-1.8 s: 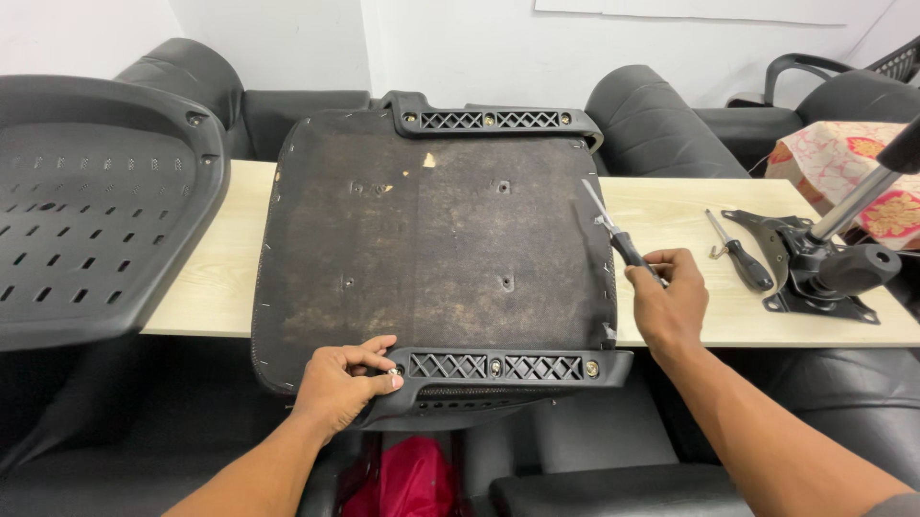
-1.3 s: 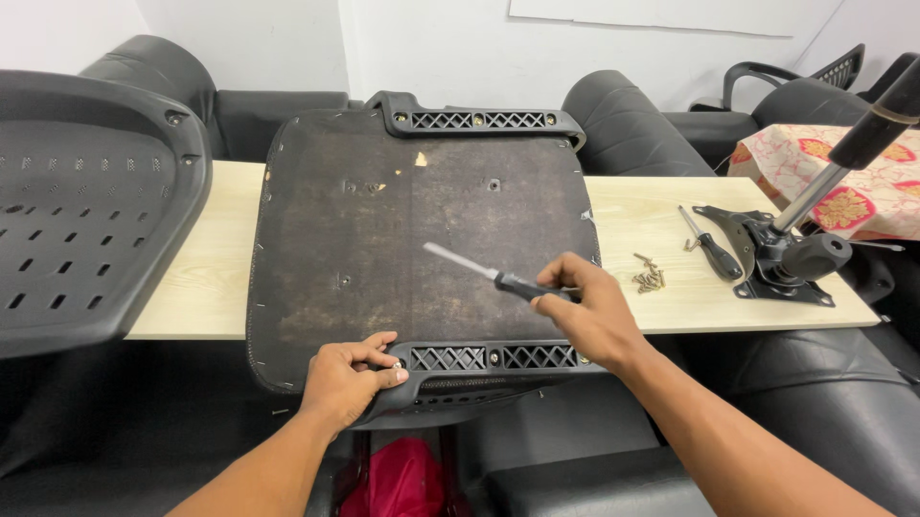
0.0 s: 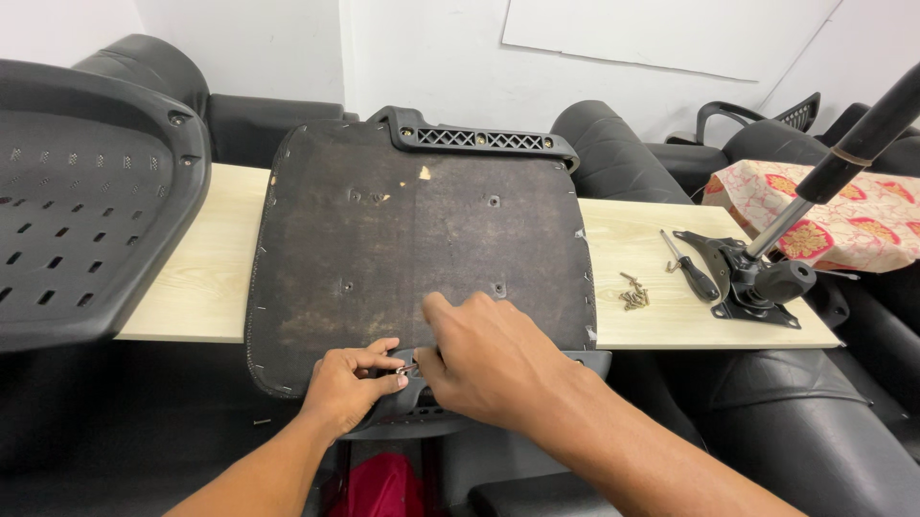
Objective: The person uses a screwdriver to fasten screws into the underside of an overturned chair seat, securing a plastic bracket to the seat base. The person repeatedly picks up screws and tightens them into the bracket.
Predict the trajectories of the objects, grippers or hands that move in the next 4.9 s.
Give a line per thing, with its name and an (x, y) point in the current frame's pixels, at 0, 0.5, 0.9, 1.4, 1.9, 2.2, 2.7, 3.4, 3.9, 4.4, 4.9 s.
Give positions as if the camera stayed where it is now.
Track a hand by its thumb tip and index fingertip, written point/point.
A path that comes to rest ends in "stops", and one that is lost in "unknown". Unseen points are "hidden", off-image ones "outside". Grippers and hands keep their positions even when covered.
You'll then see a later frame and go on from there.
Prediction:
black-handled screwdriver: (417, 368) (441, 343) hidden hidden hidden (418, 368) hidden hidden hidden (401, 357) hidden
right hand: (432, 353)/(453, 337) (431, 351)/(454, 340) (423, 392)/(433, 361) (415, 383)/(430, 372) (430, 408)/(431, 377) (436, 423)/(415, 375) (426, 417)/(426, 375) (428, 407)/(425, 370) (443, 403)/(412, 360) (435, 424)/(403, 369) (433, 421)/(425, 377)

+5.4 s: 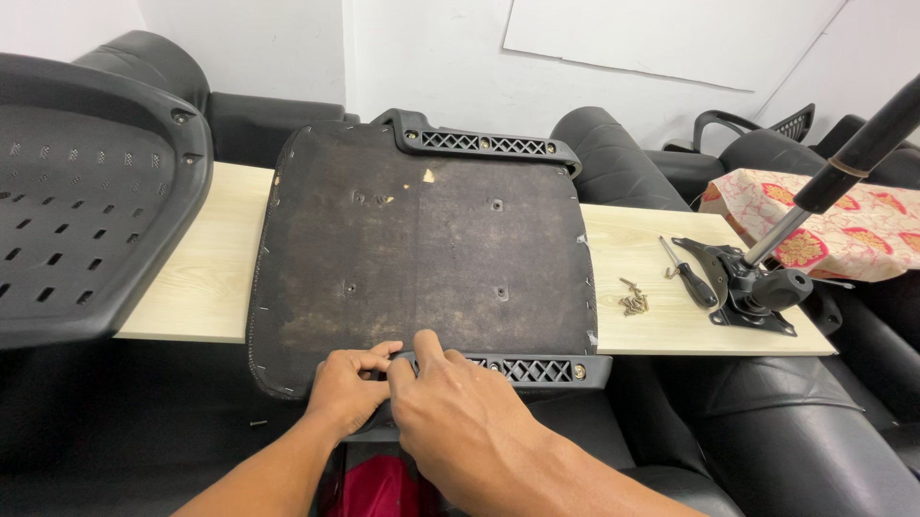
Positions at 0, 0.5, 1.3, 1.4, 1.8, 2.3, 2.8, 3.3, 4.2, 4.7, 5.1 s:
right hand: (422, 428)/(417, 384) (421, 403)/(427, 375) (416, 402)/(425, 385) (417, 407)/(428, 385) (411, 410)/(404, 393) (427, 401)/(442, 378) (405, 401)/(426, 378) (424, 411)/(419, 390) (434, 413)/(435, 381) (411, 419)/(395, 380) (410, 429)/(390, 375)

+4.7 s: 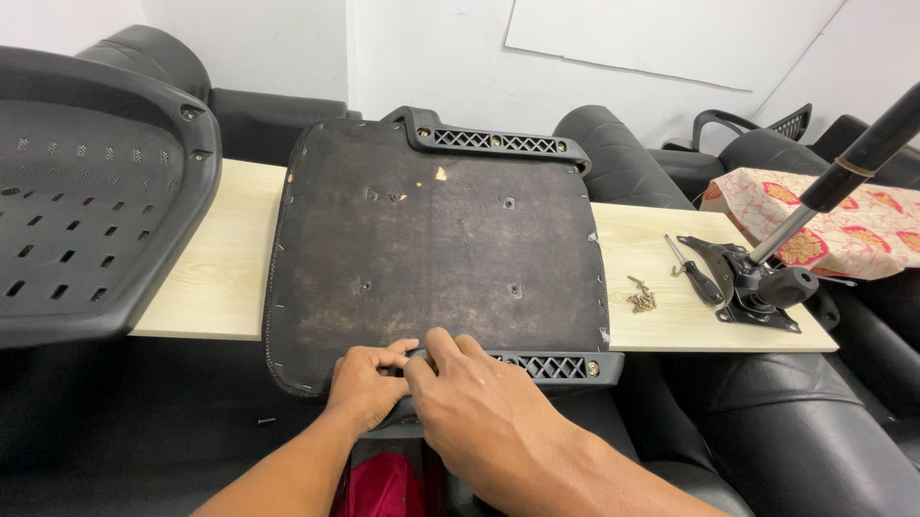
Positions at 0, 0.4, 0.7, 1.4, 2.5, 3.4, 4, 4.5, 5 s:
black-handled screwdriver: (430, 363) (419, 359) hidden hidden hidden (410, 373) (427, 386) (442, 397) (422, 379)
right hand: (444, 414)/(426, 376) (442, 424)/(420, 371) (440, 398)/(443, 369) (432, 435)/(424, 404) (427, 379)/(438, 361) (436, 417)/(446, 422) (448, 416)/(446, 385) (455, 428)/(454, 399) (448, 409)/(424, 384)

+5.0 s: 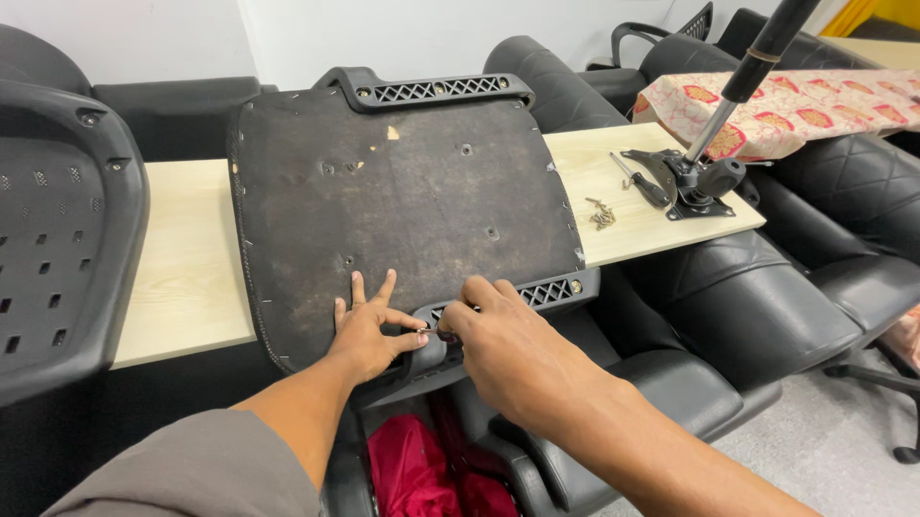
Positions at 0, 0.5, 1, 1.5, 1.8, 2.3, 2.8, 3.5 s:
black-handled screwdriver: (446, 332) (440, 327) (435, 334) hidden hidden hidden (417, 328) (432, 322)
left hand: (425, 342)/(425, 332) (427, 345)/(425, 333) (430, 344)/(424, 334) (427, 344)/(422, 336) (426, 344)/(423, 335) (424, 343)/(421, 318) (420, 339)/(415, 319) (423, 343)/(424, 308)
right hand: (476, 351)/(448, 335) (449, 338)/(471, 332) (474, 353)/(451, 341) (443, 351)/(456, 340) (451, 360)/(457, 331) (452, 369)/(460, 356) (431, 347)/(451, 344) (447, 328)/(461, 310)

